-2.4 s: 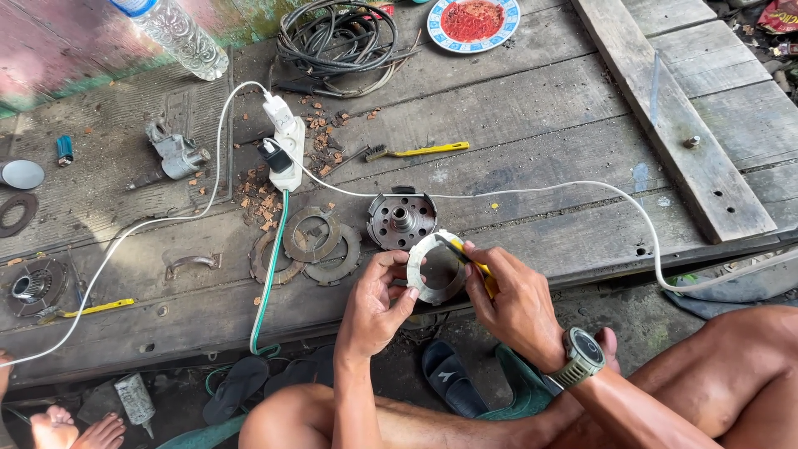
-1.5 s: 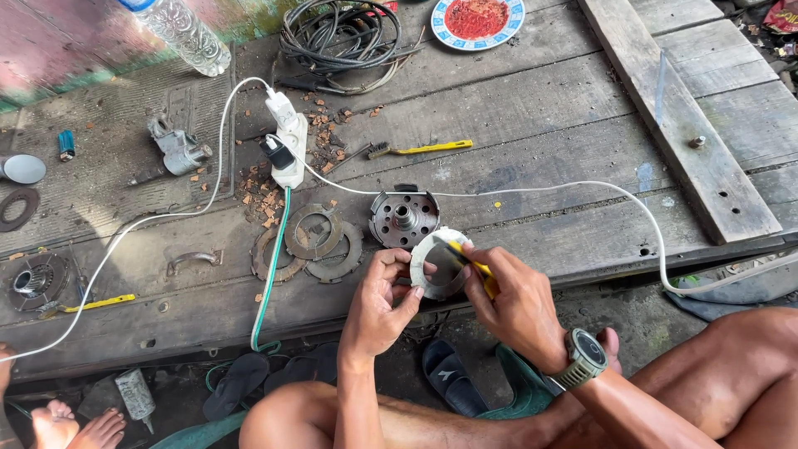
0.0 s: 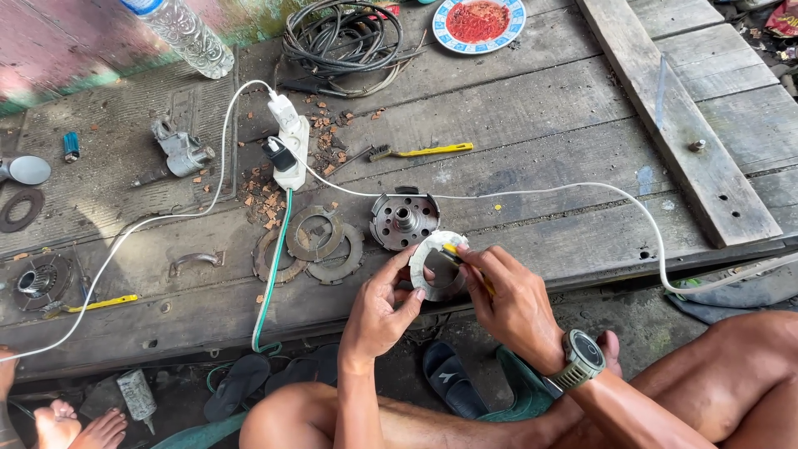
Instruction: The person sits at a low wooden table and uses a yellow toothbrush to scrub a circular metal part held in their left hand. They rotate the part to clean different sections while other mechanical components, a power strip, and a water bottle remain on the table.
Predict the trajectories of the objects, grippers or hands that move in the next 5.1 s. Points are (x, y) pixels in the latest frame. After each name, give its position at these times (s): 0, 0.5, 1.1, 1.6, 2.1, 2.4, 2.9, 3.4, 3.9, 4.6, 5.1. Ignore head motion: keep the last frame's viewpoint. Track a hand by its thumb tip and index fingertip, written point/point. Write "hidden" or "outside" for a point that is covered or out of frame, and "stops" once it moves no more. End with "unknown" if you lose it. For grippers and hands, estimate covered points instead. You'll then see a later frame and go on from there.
yellow-handled scrubbing tool: (474, 267) (473, 268) (475, 263) (460, 278) (475, 265) (477, 263) (458, 281) (472, 269) (471, 267) stops
left hand: (421, 295)/(421, 248) (421, 293)/(421, 244) (422, 293)/(423, 245) (423, 290)/(423, 244) (420, 290)/(424, 243) (418, 291)/(425, 244) (417, 290)/(421, 245) (408, 281)/(407, 239) (407, 281)/(400, 238) (406, 275)/(405, 245) (416, 283)/(414, 239)
right hand: (462, 269)/(458, 261) (464, 270)/(458, 263) (468, 263)/(463, 258) (457, 283)/(448, 262) (467, 266)/(463, 260) (469, 268)/(467, 259) (455, 286)/(447, 263) (465, 275)/(459, 256) stops

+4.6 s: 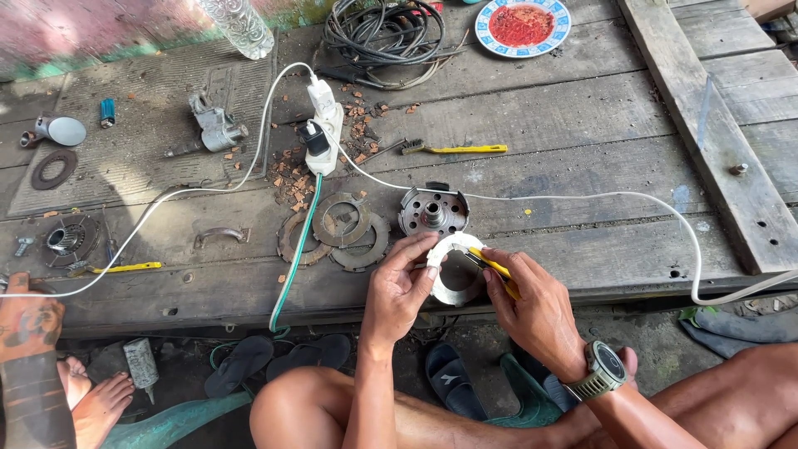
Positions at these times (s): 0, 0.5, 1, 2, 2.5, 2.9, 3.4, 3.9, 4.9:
whitish metal clutch plate ring: (458, 268) (459, 267) (448, 270) (438, 265) (441, 270) stops
yellow-handled scrubbing tool: (496, 268) (496, 266) (495, 245) (467, 268) (460, 274) stops
left hand: (435, 268)/(436, 239) (443, 277)/(445, 233) (429, 268)/(427, 239) (422, 262)/(412, 248) (416, 267)/(414, 256) stops
right hand: (490, 276)/(485, 253) (488, 274)/(482, 249) (487, 254)/(494, 237) (455, 273)/(467, 263) (450, 276)/(456, 270) (450, 274)/(457, 268) (450, 277)/(459, 271) (452, 274)/(458, 271) (450, 271)/(458, 269)

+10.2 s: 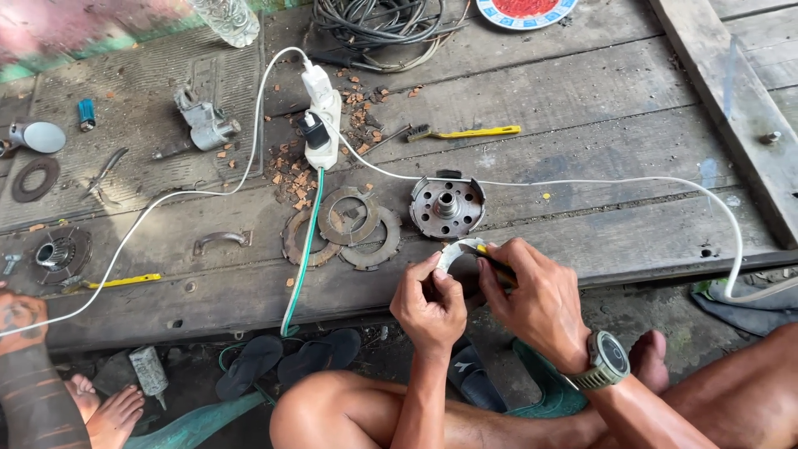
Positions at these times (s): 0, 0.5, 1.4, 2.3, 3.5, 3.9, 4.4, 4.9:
right hand: (479, 262)/(493, 263) (472, 275)/(481, 275) (474, 273)/(483, 275) (478, 264)/(486, 265) (471, 271)/(477, 266) (479, 264)/(486, 260) (476, 269)/(483, 265) (481, 261)/(490, 261)

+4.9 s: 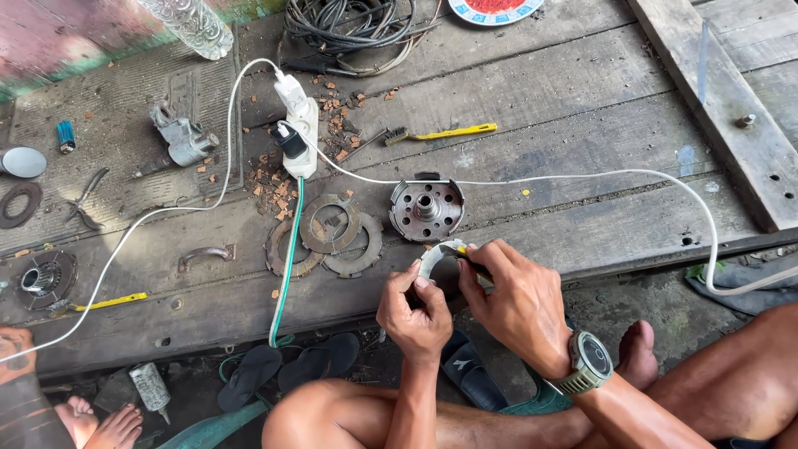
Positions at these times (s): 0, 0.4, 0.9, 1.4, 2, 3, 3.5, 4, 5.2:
yellow-handled scrubbing tool: (479, 266) (473, 269) (470, 271) (461, 280) (469, 275) (464, 280) (475, 270) (470, 276) (470, 276)
right hand: (461, 263)/(470, 263) (457, 269)/(461, 263) (456, 269)/(460, 264) (451, 281)/(454, 279) (454, 271)/(463, 276) (449, 280)/(455, 279) (461, 266)/(469, 272) (455, 273)/(465, 279) (455, 271)/(463, 277)

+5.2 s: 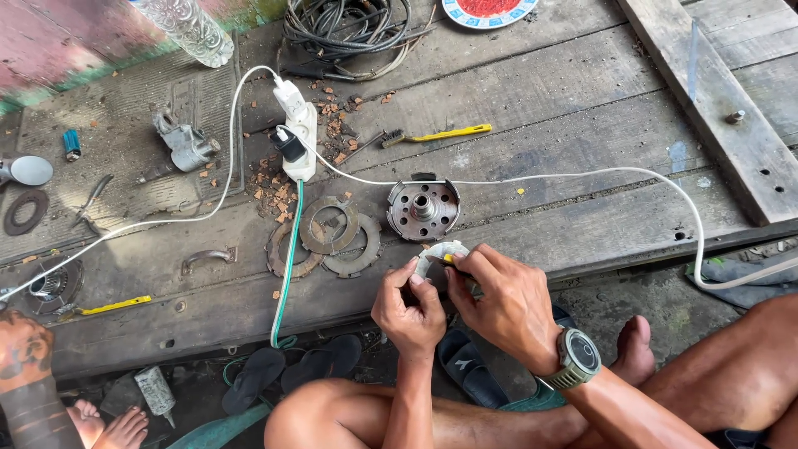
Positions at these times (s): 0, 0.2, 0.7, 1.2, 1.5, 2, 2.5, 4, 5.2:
left hand: (411, 275)/(419, 261) (412, 275)/(415, 262) (409, 273)/(420, 259) (395, 277)/(424, 251) (391, 278)/(421, 252) (394, 275)/(421, 252) (399, 277)/(413, 254) (400, 278)/(398, 254) (405, 277)/(398, 255)

